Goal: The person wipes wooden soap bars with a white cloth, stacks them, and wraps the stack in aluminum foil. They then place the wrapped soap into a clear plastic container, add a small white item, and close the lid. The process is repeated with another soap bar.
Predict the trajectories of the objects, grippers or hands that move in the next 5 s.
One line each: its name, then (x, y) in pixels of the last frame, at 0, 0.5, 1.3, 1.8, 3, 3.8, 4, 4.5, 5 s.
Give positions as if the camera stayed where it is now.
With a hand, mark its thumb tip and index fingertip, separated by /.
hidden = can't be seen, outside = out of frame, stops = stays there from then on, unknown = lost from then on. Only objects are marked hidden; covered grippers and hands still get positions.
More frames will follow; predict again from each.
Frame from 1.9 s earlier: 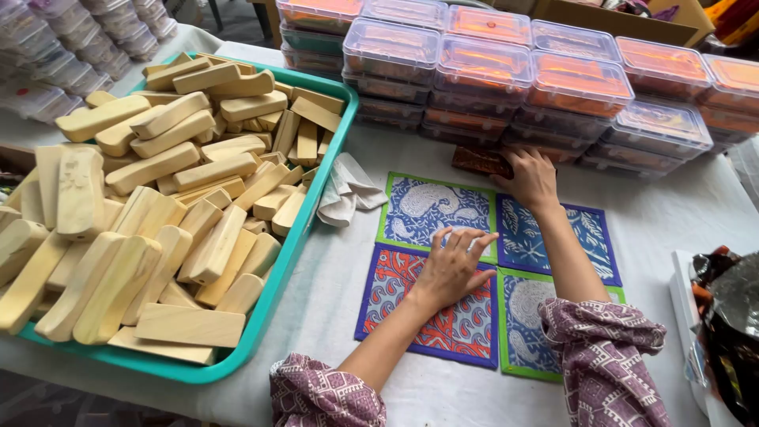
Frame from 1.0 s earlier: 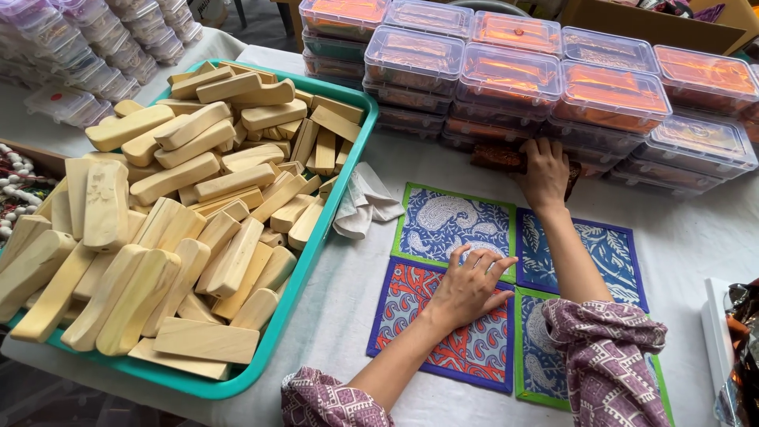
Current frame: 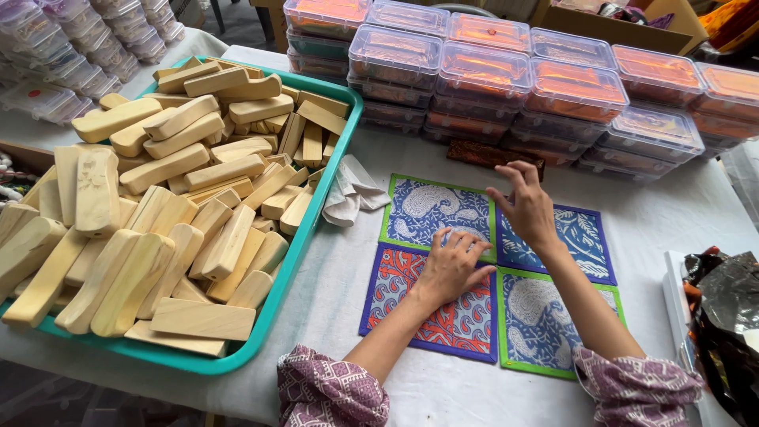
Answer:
white cloth: (351, 191) (354, 186) (519, 249) (507, 258) (507, 260) (504, 261) (511, 257) (518, 254) (524, 250)
grooved pale wooden bar: hidden hidden hidden hidden (234, 232) (314, 269) (395, 279) (430, 253) (430, 253)
flat pale wooden bar: hidden hidden hidden hidden hidden hidden hidden (246, 239) (430, 219)
left hand: (493, 270)/(487, 245) (352, 200)/(351, 199) (519, 304)/(525, 264) (202, 167)/(182, 152) (238, 241)/(224, 217) (313, 269)/(298, 222) (352, 241)/(345, 207) (250, 254)/(255, 221) (433, 227)/(442, 198)
right hand: (488, 192)/(500, 169) (495, 258)/(499, 240) (534, 244)/(515, 236) (539, 244)/(518, 236) (541, 247)/(517, 238) (536, 247)/(514, 239) (548, 248)/(523, 236) (551, 248)/(524, 237) (574, 250)/(534, 230)

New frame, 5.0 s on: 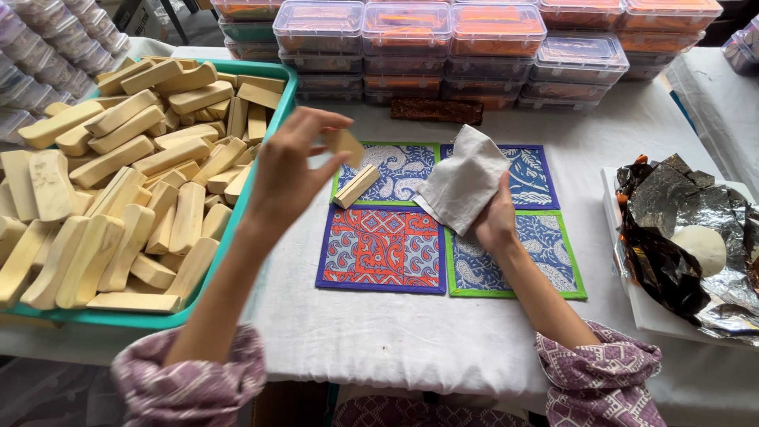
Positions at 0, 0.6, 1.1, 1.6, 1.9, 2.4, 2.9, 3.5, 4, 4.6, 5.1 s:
white cloth: (464, 180) (478, 185) (477, 197) (471, 200) (477, 185) (451, 211) (492, 187) (464, 207) (469, 204) (459, 194) (470, 188)
grooved pale wooden bar: (356, 185) (356, 185) (356, 185) (356, 185) (356, 185) (356, 185) (356, 185) (356, 185) (356, 185) (366, 176) (450, 203)
flat pale wooden bar: (343, 146) (441, 163) (465, 198) (450, 192) (487, 218) (437, 166) (494, 214) (436, 183) (463, 212) hidden hidden
left hand: (349, 154)/(348, 124) (430, 177)/(416, 172) (472, 222)/(464, 191) (447, 199)/(438, 173) (481, 245)/(481, 216) (445, 202)/(420, 153) (485, 236)/(483, 195) (443, 191)/(417, 158) (469, 230)/(461, 183) (370, 186)/(364, 163) (462, 215)/(449, 182)
right hand: (508, 172)/(475, 162) (505, 173)/(480, 165) (484, 173)/(470, 169) (477, 176)/(467, 174) (498, 171)/(488, 169) (453, 187)/(445, 179) (506, 173)/(501, 172) (471, 183)/(463, 182) (471, 184)/(463, 177) (464, 195)/(460, 182) (482, 174)/(459, 169)

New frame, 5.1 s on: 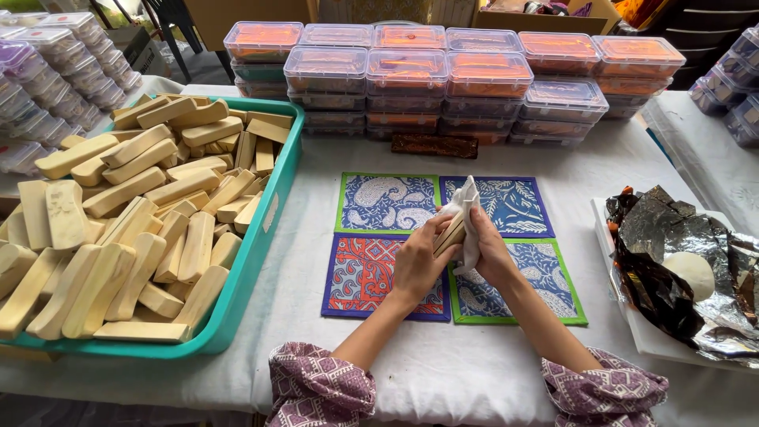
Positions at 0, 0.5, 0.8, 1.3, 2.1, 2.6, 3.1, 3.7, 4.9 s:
white cloth: (466, 221) (478, 218) (449, 228) (494, 219) (475, 217) (457, 239) (505, 218) (441, 214) (302, 212)
grooved pale wooden bar: (449, 235) (473, 245) (438, 230) (476, 233) (465, 230) (425, 222) (475, 232) hidden (438, 226)
left hand: (460, 246)/(447, 215) (474, 272)/(476, 229) (454, 244)/(427, 196) (459, 256)/(460, 240) (474, 267)/(441, 202) (453, 239)/(412, 187) (464, 254)/(462, 232) (437, 231)/(433, 210) (432, 230)/(429, 207)
right hand: (478, 207)/(455, 203) (488, 208)/(473, 202) (448, 228)/(445, 209) (496, 204)/(491, 198) (479, 209)/(462, 202) (455, 224)/(448, 221) (512, 204)/(505, 196) (475, 224)/(449, 201) (451, 233)/(459, 212)

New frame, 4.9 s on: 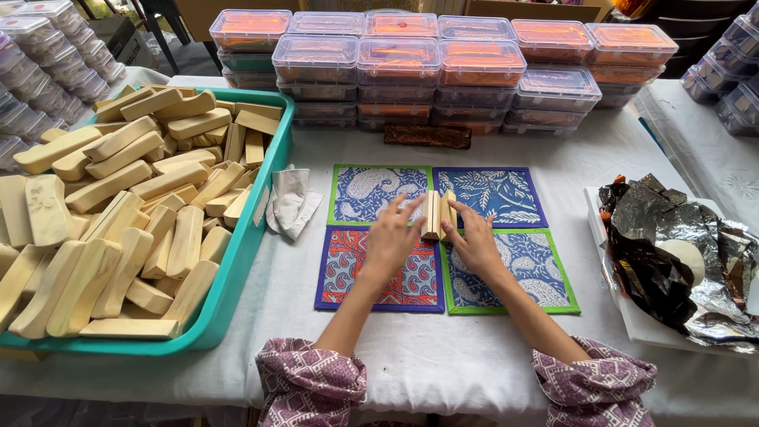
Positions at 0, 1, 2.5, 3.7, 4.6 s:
grooved pale wooden bar: (432, 215) (426, 222) (437, 216) (452, 227) (449, 227)
left hand: (425, 219)/(422, 196) (426, 229)/(416, 219) (436, 233)/(411, 208) (432, 238)/(431, 212) (427, 237)/(426, 212)
right hand: (444, 221)/(452, 200) (453, 222)/(463, 194) (447, 230)/(458, 186) (469, 239)/(465, 214) (520, 187)/(535, 163)

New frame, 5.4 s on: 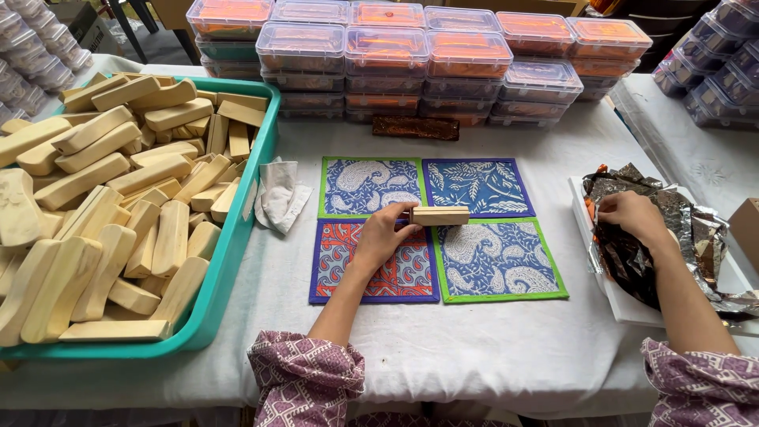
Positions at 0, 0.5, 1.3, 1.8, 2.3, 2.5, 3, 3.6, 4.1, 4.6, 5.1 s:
grooved pale wooden bar: (440, 218) (440, 218) (437, 216) hidden hidden hidden (456, 218) (455, 219) (478, 182) (430, 220) (430, 221)
flat pale wooden bar: (440, 210) (440, 210) (437, 207) hidden hidden hidden (456, 212) (455, 212) (483, 175) (431, 212) (430, 213)
aluminum foil sheet: (646, 237) (638, 234) (640, 196) (453, 196) (415, 209) (412, 222) (405, 215) (398, 209) (399, 202) (416, 194) (415, 195)
left hand: (419, 228)/(417, 203) (419, 227)/(416, 202) (425, 225)/(410, 191) (433, 207)/(417, 186) (392, 200)/(353, 172) (392, 205)/(380, 186) (411, 212)/(401, 204) (395, 216)/(382, 199) (408, 232)/(398, 219) (421, 232)/(397, 181) (412, 233)/(408, 197)
right hand: (598, 216)/(598, 207) (644, 192)/(642, 195) (659, 130)/(655, 130) (427, 206)/(420, 194) (472, 178)/(473, 167) (454, 199)/(454, 184) (451, 236)/(446, 206) (451, 234)/(442, 204) (478, 196)/(490, 176) (442, 232)/(435, 207) (441, 234)/(434, 201)

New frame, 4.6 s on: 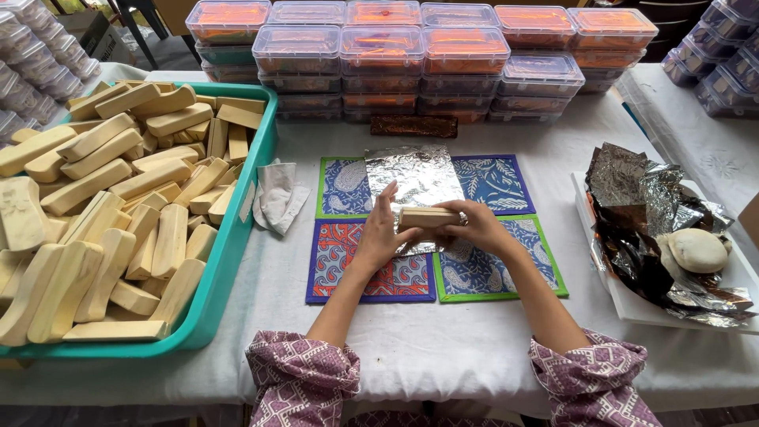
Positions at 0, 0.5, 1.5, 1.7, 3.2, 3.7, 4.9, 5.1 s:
left hand: (420, 231)/(394, 181) (411, 233)/(406, 197) (413, 239)/(409, 209) (411, 238)/(405, 200) (430, 253)/(422, 246) (418, 236)/(412, 229) (406, 222)/(402, 217) (406, 222)/(400, 219)
right hand: (442, 231)/(434, 206) (440, 233)/(433, 201) (443, 226)/(438, 198) (441, 235)/(437, 202) (441, 233)/(435, 204) (439, 229)/(435, 205) (442, 224)/(437, 210) (442, 221)/(442, 219)

